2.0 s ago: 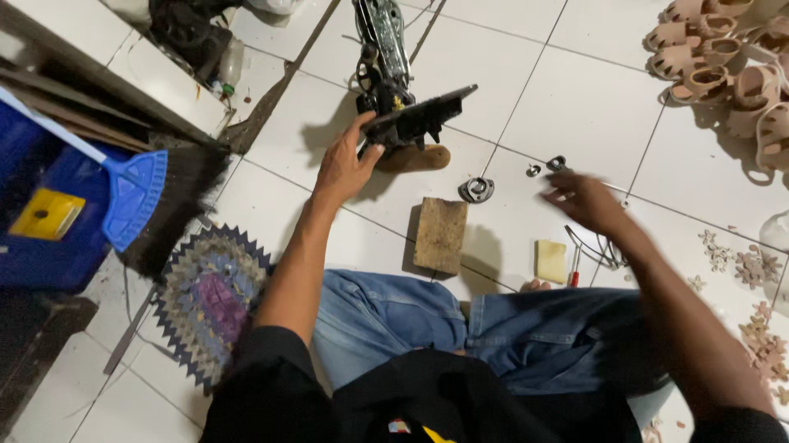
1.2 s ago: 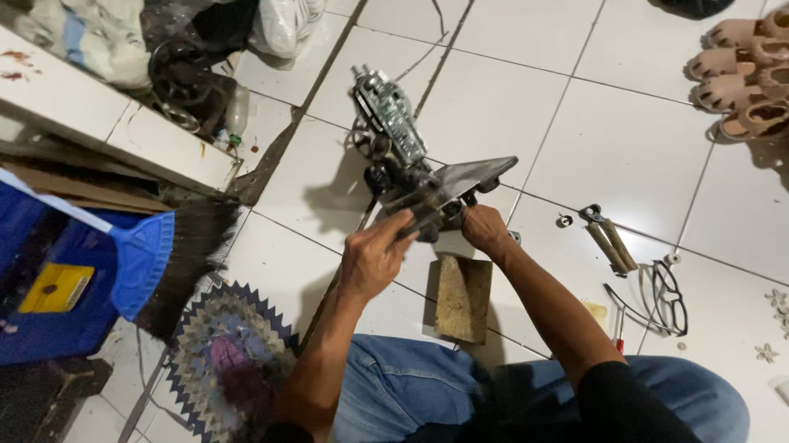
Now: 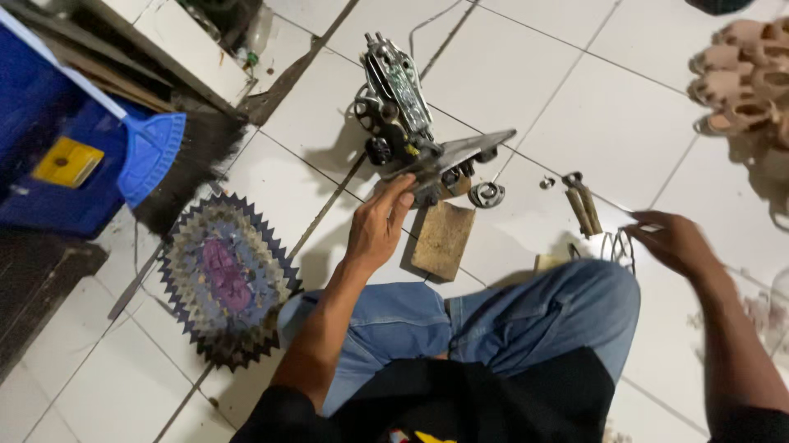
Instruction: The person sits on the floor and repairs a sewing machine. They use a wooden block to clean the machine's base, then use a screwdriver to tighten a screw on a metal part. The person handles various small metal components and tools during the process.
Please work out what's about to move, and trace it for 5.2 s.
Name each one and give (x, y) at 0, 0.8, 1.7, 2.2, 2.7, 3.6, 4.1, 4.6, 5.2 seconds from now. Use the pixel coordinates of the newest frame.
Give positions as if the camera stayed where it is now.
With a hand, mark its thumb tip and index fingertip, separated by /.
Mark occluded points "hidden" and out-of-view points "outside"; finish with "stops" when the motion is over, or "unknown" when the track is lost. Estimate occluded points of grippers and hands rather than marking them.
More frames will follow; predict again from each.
sewing machine head: (413, 129) (414, 136) (414, 136) (414, 136) (414, 136) (414, 136) (414, 149) (421, 161) (420, 166)
round metal shuttle race: (487, 194) (487, 194) (497, 193) (477, 213) (474, 228) (450, 240) (458, 236) stops
left hand: (408, 194)/(409, 176) (436, 247)/(405, 217) (466, 254)/(451, 228) (462, 235)/(470, 220) (456, 237)/(462, 224) (365, 179)/(361, 174) (370, 133)/(365, 124) (367, 107)/(366, 99) (363, 121)/(361, 119)
right hand: (618, 225)/(622, 211) (535, 248)/(544, 232) (491, 204)/(498, 180) (499, 216)/(483, 206) (483, 231)/(474, 222) (449, 235)/(464, 220) (495, 172)/(498, 141) (512, 187)/(514, 169) (517, 175)/(518, 158)

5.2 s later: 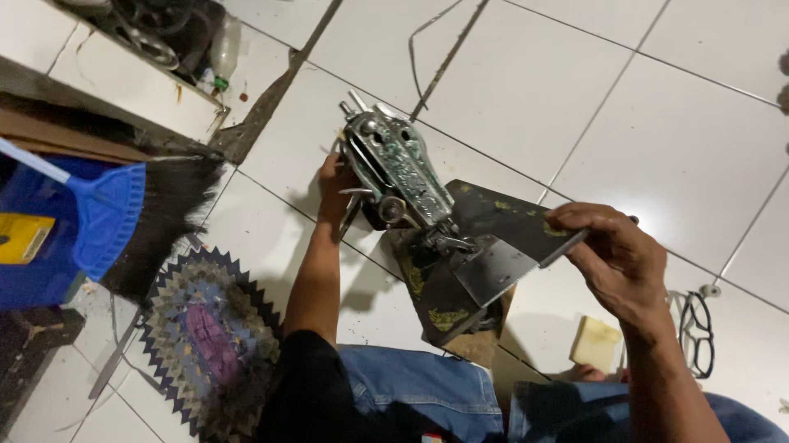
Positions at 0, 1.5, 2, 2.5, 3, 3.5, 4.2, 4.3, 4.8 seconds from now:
sewing machine head: (432, 224) (428, 221) (423, 218) (423, 218) (425, 212) (418, 207) (418, 207) (421, 208) (428, 222)
left hand: (357, 149)/(355, 144) (361, 151)/(357, 144) (353, 148)/(359, 144) (355, 147)/(364, 143) (340, 193)/(341, 184) (388, 315)/(376, 272) (412, 310)/(408, 277) (398, 314)/(406, 279) (352, 145)/(353, 133)
right hand: (564, 245)/(565, 224) (557, 258)/(571, 224) (553, 259)/(584, 222) (552, 263)/(579, 227) (540, 249)/(547, 228) (557, 251)/(568, 220) (531, 219)/(532, 208) (520, 186)/(521, 178) (539, 289)/(540, 256)

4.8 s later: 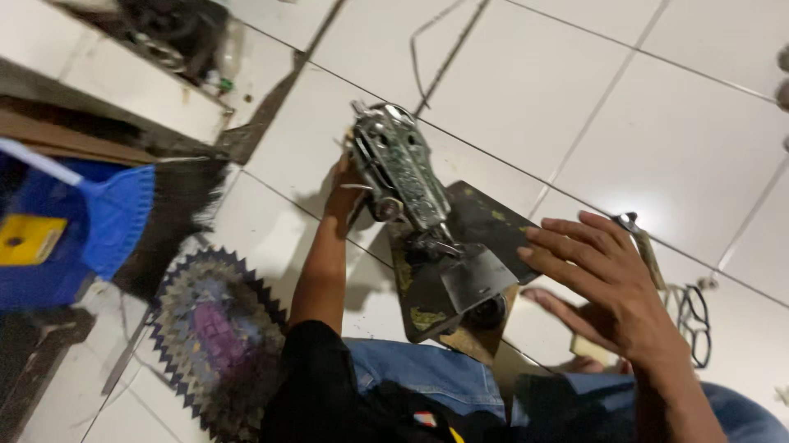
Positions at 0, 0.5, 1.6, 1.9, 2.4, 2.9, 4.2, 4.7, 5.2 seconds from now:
round metal shuttle race: (487, 313) (487, 313) (487, 313) (487, 313) (487, 313) (487, 313) (478, 297) (483, 314) (483, 307)
left hand: (354, 144)/(355, 133) (345, 132)/(344, 119) (351, 142)/(352, 130) (350, 141)/(351, 128) (349, 135)/(348, 123) (325, 162)/(322, 147) (409, 329)/(385, 279) (416, 330)/(399, 283) (383, 331)/(362, 295)
right hand: (536, 285)/(537, 253) (544, 264)/(540, 246) (537, 265)/(538, 249) (536, 267)/(538, 252) (537, 270)/(537, 255) (540, 260)/(537, 231) (486, 289)/(505, 283) (475, 322)/(494, 279) (485, 318)/(484, 289)

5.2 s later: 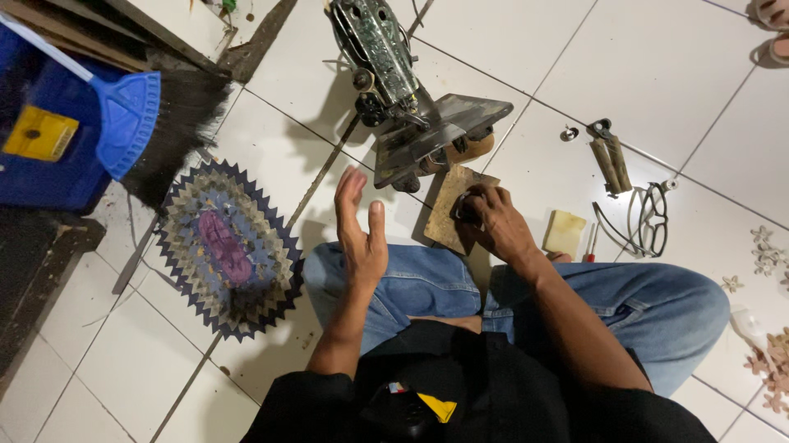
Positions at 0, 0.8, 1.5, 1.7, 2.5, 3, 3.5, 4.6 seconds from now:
round metal shuttle race: (467, 208) (473, 216) (463, 192) (461, 188) (464, 191) (461, 186) (444, 162) (442, 163)
left hand: (373, 201)/(355, 171) (461, 228)/(466, 216) (456, 214)/(466, 209) (454, 211)/(464, 202) (456, 212)/(463, 206) (454, 204)/(461, 188) (436, 181)/(444, 178) (430, 179)/(442, 187)
right hand: (470, 228)/(471, 200) (490, 222)/(488, 211) (463, 210)/(469, 191) (462, 207)/(461, 184) (472, 217)/(459, 194) (482, 189)/(485, 186) (462, 157)/(470, 156) (465, 159)/(465, 176)

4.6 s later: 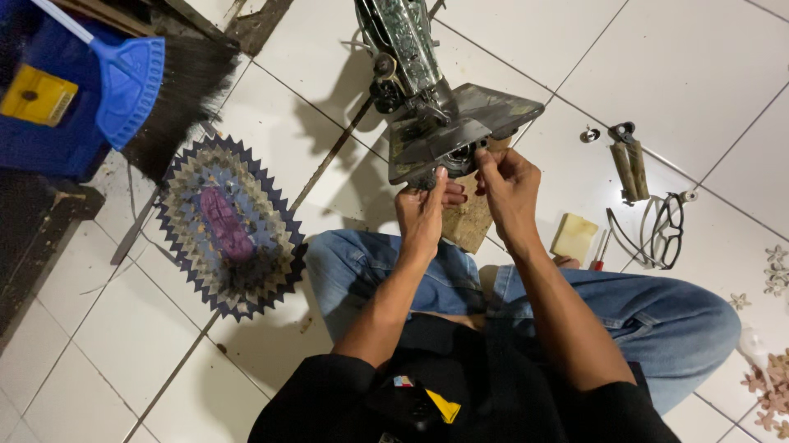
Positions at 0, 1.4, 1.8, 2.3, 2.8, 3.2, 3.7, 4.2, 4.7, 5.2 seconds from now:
round metal shuttle race: (460, 158) (457, 158) (461, 152) (461, 152) (461, 152) (464, 154) (446, 166) hidden hidden hidden
left hand: (443, 171)/(455, 181) (435, 174)/(447, 178) (432, 188)/(446, 183) (444, 224)/(450, 216) (456, 201)/(458, 189) (461, 173)/(462, 161) (461, 183)/(455, 159) (459, 186)/(456, 166) (455, 201)/(455, 170) (458, 185)/(454, 167)
right hand: (482, 153)/(480, 171) (522, 169)/(517, 167) (764, 238)/(755, 236) (620, 204)/(629, 195) (729, 179)/(733, 175) (499, 180)/(502, 170) (460, 162)/(459, 146) (456, 170)/(458, 159) (455, 171)/(453, 145) (455, 174)/(454, 158)

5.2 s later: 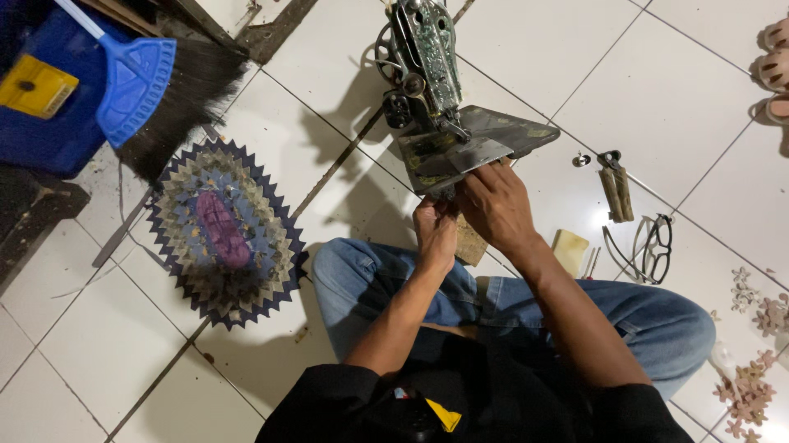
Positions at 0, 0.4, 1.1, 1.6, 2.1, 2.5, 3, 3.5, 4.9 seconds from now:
small metal screw: hidden hidden hidden (501, 182) (494, 179) (494, 169) (493, 162) hidden hidden
left hand: (459, 203)/(456, 186) (457, 211)/(457, 190) (459, 203)/(460, 189) (468, 189)/(475, 185) stops
right hand: (461, 193)/(462, 178) (461, 190)/(462, 171) (459, 189)/(466, 178) (503, 188)/(513, 183) (495, 183)/(504, 180) (495, 174)/(504, 170) (490, 166)/(501, 164) stops

